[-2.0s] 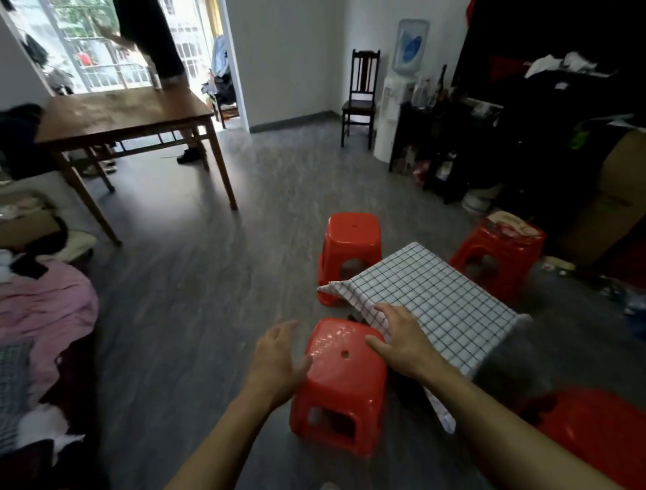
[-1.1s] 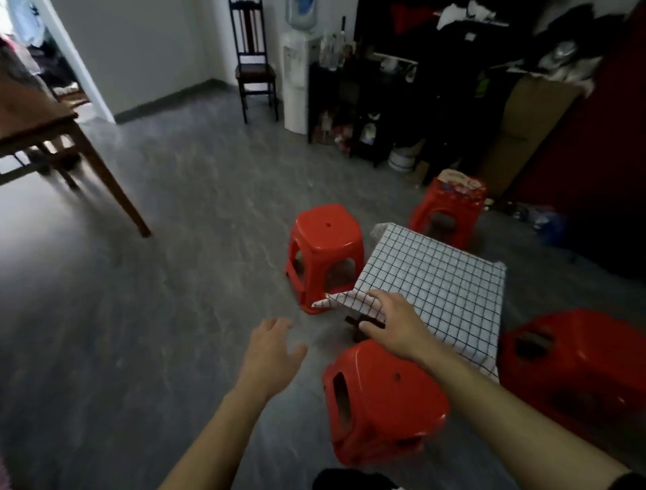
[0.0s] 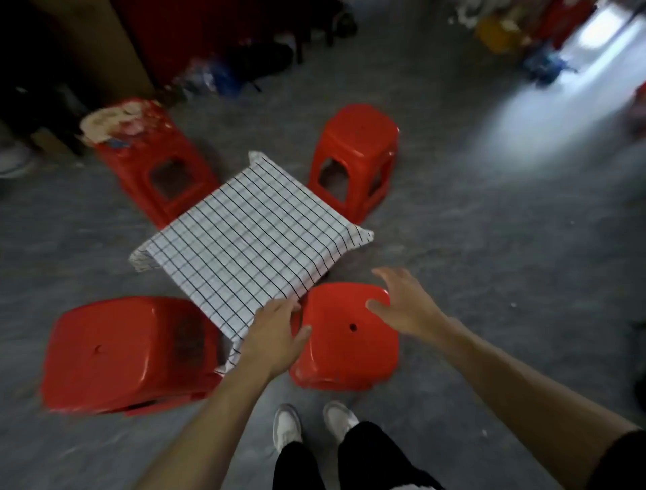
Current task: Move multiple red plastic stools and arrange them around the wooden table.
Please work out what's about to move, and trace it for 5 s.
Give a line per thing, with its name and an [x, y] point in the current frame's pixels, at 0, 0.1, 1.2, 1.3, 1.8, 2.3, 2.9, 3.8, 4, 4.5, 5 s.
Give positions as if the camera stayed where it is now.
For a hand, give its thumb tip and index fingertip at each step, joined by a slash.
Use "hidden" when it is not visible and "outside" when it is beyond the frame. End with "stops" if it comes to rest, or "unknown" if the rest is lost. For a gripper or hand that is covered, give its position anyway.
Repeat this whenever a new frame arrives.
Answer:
red plastic stool: [347, 333] [347, 333] [355, 336] [359, 335] [361, 336] [363, 341] [399, 370] [413, 386] [412, 386] outside outside
left hand: [311, 326]/[300, 307] [316, 317]/[307, 298] [345, 334]/[334, 295] [346, 330]/[341, 291] [344, 328]/[348, 293] [350, 335]/[353, 298] [388, 368]/[393, 327] [398, 385]/[405, 345] [399, 384]/[404, 347] [376, 355]/[370, 332] [295, 345]/[285, 332]
right hand: [367, 301]/[376, 268] [375, 304]/[386, 274] [372, 343]/[397, 312] [373, 347]/[401, 318] [371, 348]/[405, 328] [378, 355]/[413, 334] [415, 391]/[455, 369] [432, 410]/[471, 391] [433, 409]/[469, 392] [410, 377]/[431, 359] [346, 354]/[355, 329]

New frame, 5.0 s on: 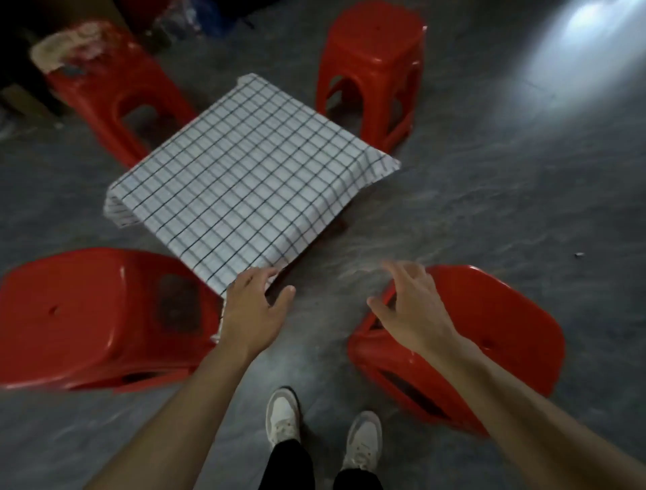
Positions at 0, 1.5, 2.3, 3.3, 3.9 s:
left hand: [291, 286]/[278, 272] [1, 339]/outside [15, 352]/outside outside [3, 354]/outside
right hand: [370, 296]/[381, 260] [28, 294]/[33, 257] [70, 309]/[64, 250] [62, 301]/[59, 249] [48, 318]/[49, 262]

